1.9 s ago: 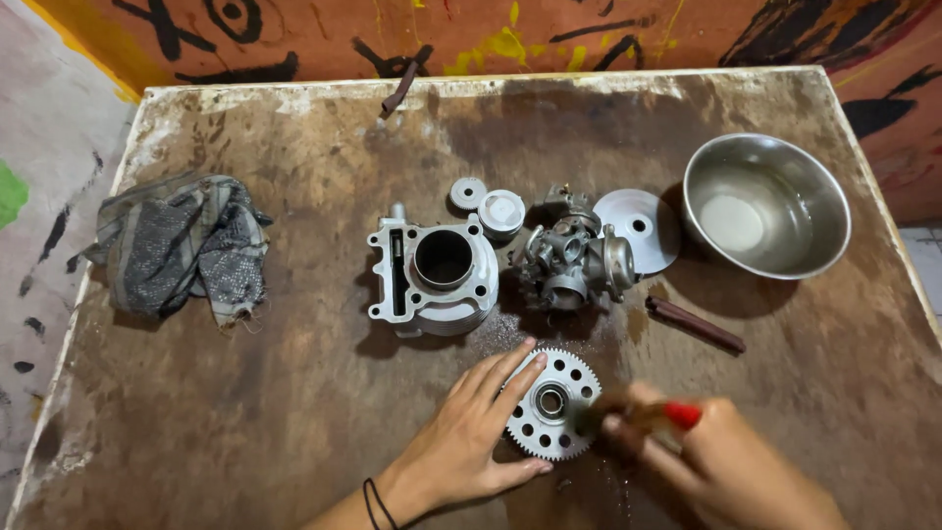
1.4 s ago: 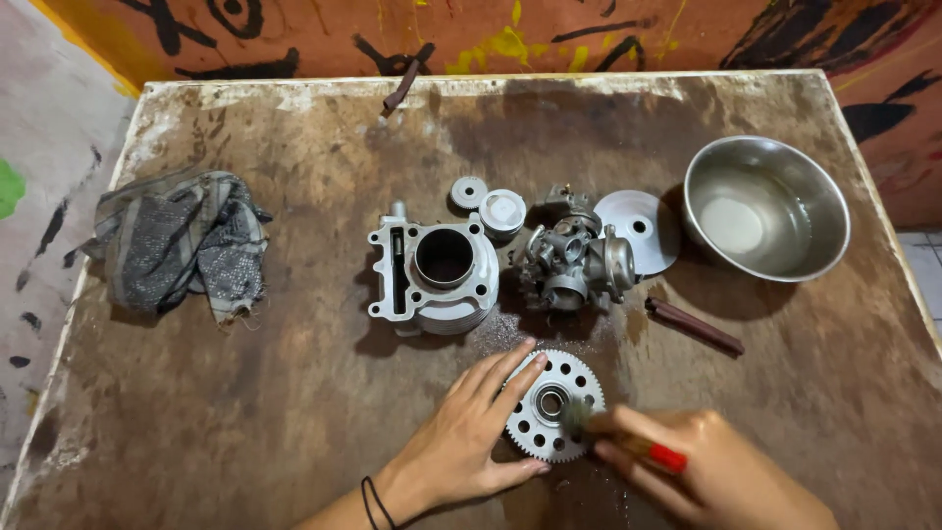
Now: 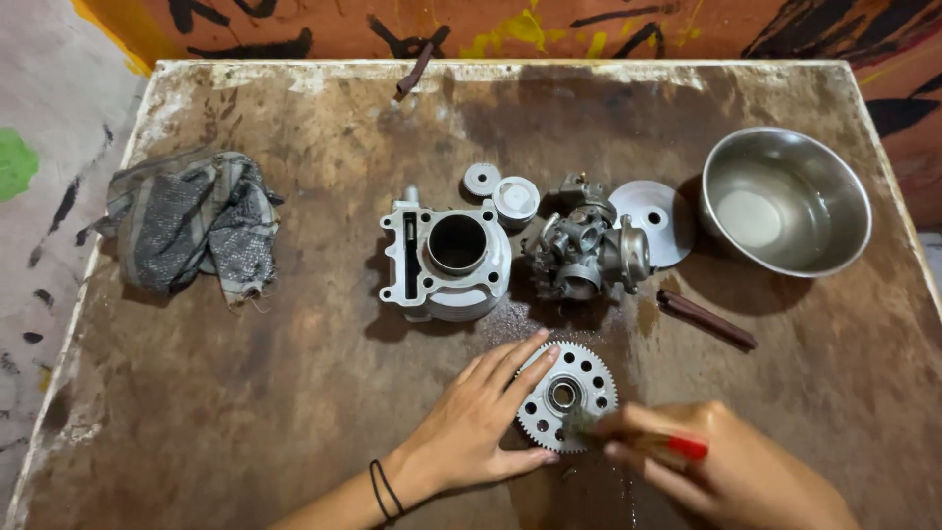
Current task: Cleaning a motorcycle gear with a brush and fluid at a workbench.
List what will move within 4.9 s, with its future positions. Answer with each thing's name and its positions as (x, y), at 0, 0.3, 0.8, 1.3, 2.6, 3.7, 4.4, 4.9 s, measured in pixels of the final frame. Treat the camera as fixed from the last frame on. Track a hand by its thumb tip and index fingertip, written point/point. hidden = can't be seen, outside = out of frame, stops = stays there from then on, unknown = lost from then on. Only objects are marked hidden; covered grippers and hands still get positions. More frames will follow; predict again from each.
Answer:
wooden brush with red tip: (636, 437) (636, 437) (660, 392) (648, 416) (647, 427) (660, 411) (648, 441) (670, 404)
right hand: (618, 451)/(598, 428) (620, 453)/(606, 434) (635, 414)/(628, 395) (630, 438)/(615, 421) (636, 441)/(618, 417) (659, 451)/(625, 409) (643, 462)/(614, 430) (653, 442)/(632, 417)

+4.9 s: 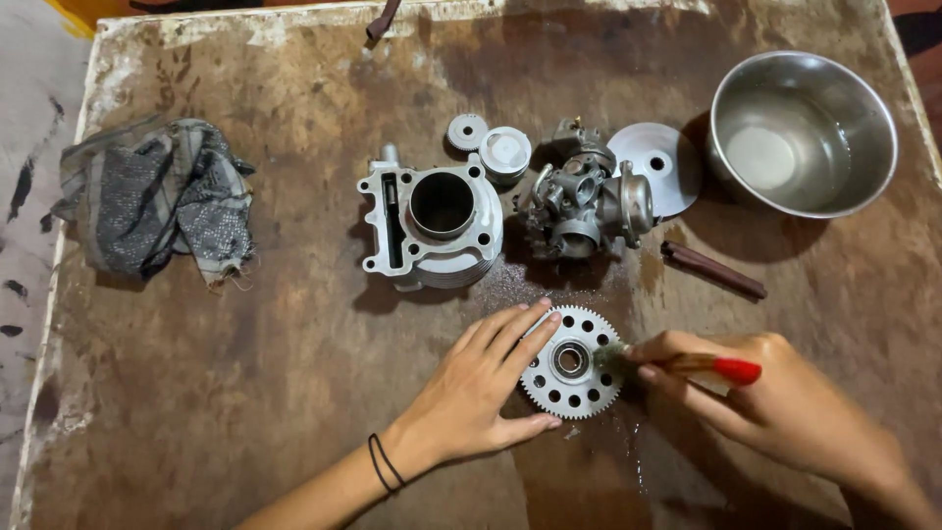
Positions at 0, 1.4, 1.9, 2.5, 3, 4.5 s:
wooden brush with red tip: (679, 364) (681, 361) (661, 392) (688, 366) (669, 394) (679, 360)
left hand: (555, 425)/(553, 313) (528, 404)/(544, 306) (526, 403)/(541, 302) (517, 384)/(538, 302) (527, 389)/(539, 304) (526, 387)/(543, 305)
right hand: (662, 403)/(639, 379) (659, 390)/(639, 366) (651, 412)/(620, 380) (658, 391)/(631, 370) (662, 418)/(642, 397) (657, 394)/(635, 370)

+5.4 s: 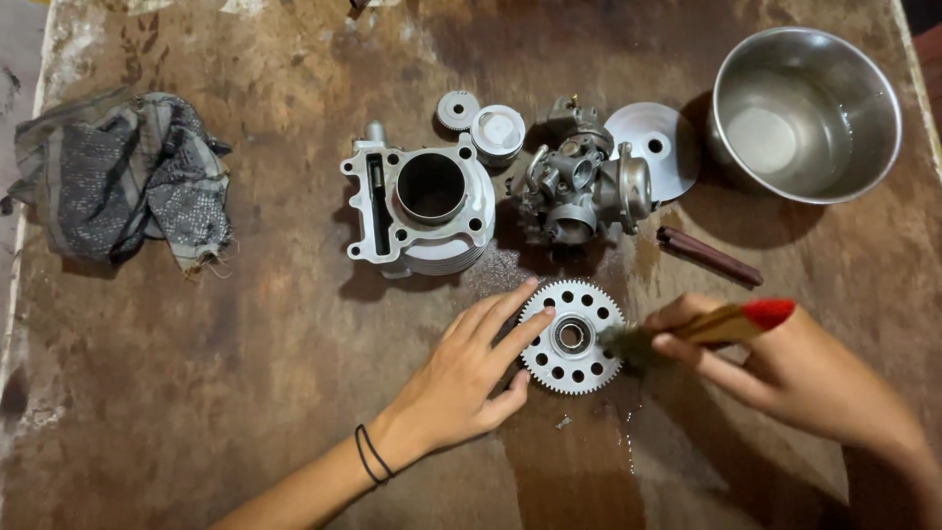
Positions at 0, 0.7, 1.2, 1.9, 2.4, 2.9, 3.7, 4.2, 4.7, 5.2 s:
wooden brush with red tip: (699, 325) (677, 353) (704, 307) (689, 314) (664, 363) (687, 323) (661, 358) (658, 369) (675, 334) (661, 377)
left hand: (520, 378)/(546, 308) (520, 378)/(558, 328) (546, 401)/(565, 337) (546, 384)/(556, 336) (546, 386)/(557, 335) (546, 382)/(555, 332) (545, 379)/(559, 330) stops
right hand: (675, 366)/(655, 347) (662, 383)/(646, 358) (658, 338)/(641, 317) (647, 347)/(631, 325) (635, 387)/(621, 368) (647, 353)/(633, 333) (634, 381)/(618, 357) (630, 389)/(615, 368) (632, 365)/(625, 350) (639, 399)/(622, 384)

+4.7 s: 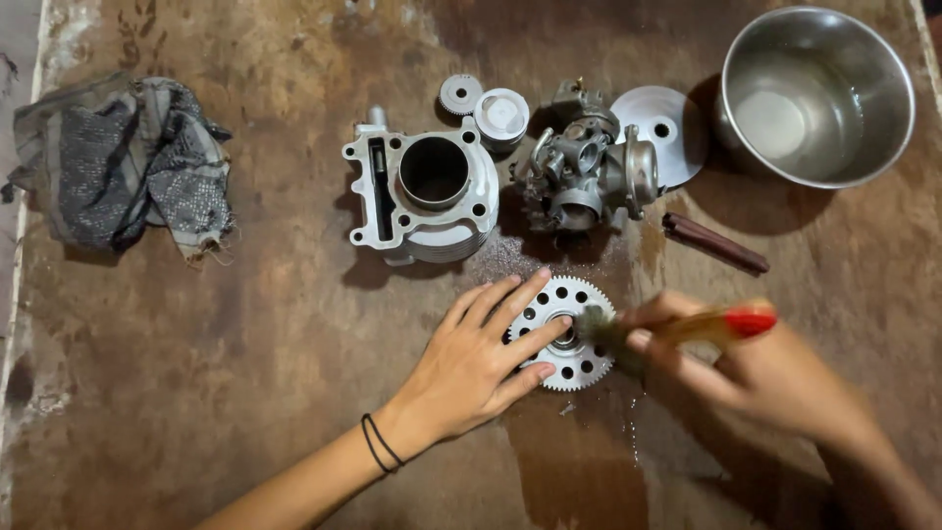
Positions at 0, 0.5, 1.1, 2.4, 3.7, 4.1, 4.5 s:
wooden brush with red tip: (680, 325) (665, 369) (684, 321) (689, 323) (684, 332) (681, 321) (660, 352)
right hand: (636, 357)/(629, 342) (643, 391)/(626, 376) (649, 354)/(636, 333) (649, 360)/(639, 334) (660, 360)/(639, 338) (642, 358)/(632, 330) (636, 371)/(622, 344)

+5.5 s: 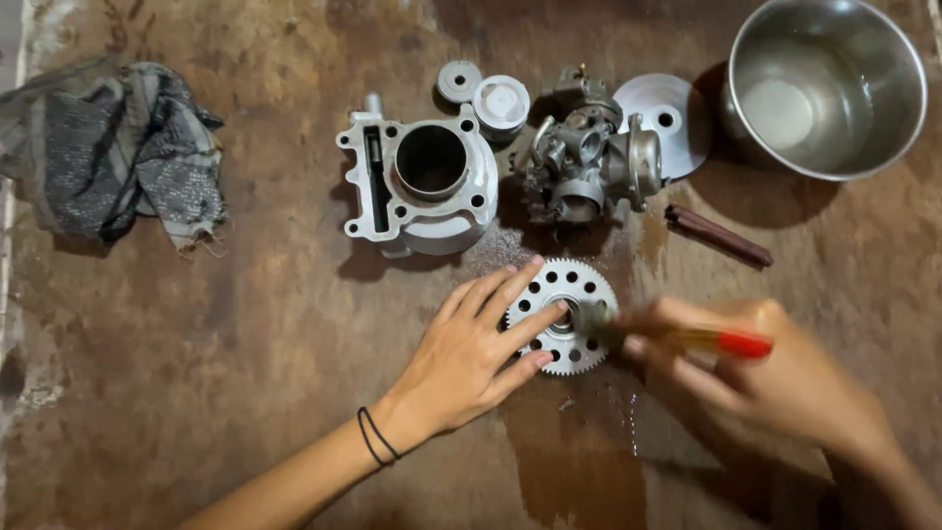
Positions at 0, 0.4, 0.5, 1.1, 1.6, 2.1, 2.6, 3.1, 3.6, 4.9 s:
wooden brush with red tip: (677, 334) (665, 373) (673, 364) (661, 379) (696, 311) (665, 371) (679, 353) (663, 368) (670, 359) (688, 343)
left hand: (545, 357)/(563, 304) (545, 358)/(563, 305) (545, 359)/(562, 306) (545, 358)/(559, 304) (546, 359)/(560, 306) (546, 360)/(559, 303) (545, 359)/(560, 304) (544, 358)/(558, 305) (543, 360)/(562, 308) (556, 385)/(558, 329)
right hand: (638, 362)/(618, 333) (643, 391)/(617, 360) (643, 383)/(629, 363) (649, 392)/(624, 367) (658, 344)/(647, 325) (646, 389)/(619, 359) (651, 377)/(637, 346) (637, 387)/(618, 360) (647, 379)/(634, 359) (657, 358)/(641, 332)

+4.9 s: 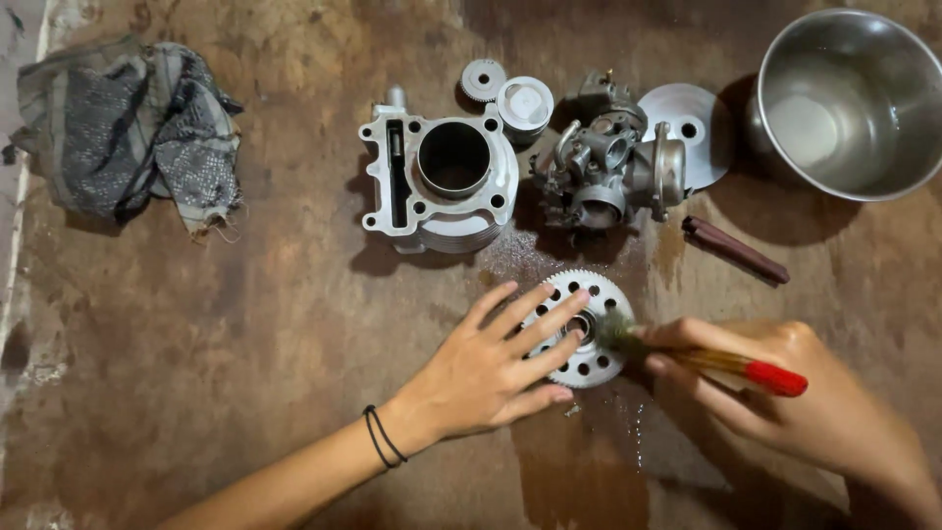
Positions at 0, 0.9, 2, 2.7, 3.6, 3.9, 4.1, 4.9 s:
wooden brush with red tip: (702, 356) (709, 334) (700, 347) (689, 366) (692, 362) (692, 364) (715, 328) (683, 378)
left hand: (564, 392)/(569, 335) (560, 373)/(569, 314) (561, 372)/(569, 312) (562, 371)/(570, 310) (561, 370)/(570, 300) (561, 369)/(559, 289) stops
right hand: (670, 370)/(654, 342) (660, 365)/(652, 342) (671, 372)/(655, 353) (672, 395)/(667, 393) (651, 382)/(638, 353) (655, 384)/(643, 361) (672, 359)/(662, 341) (661, 387)/(644, 361)

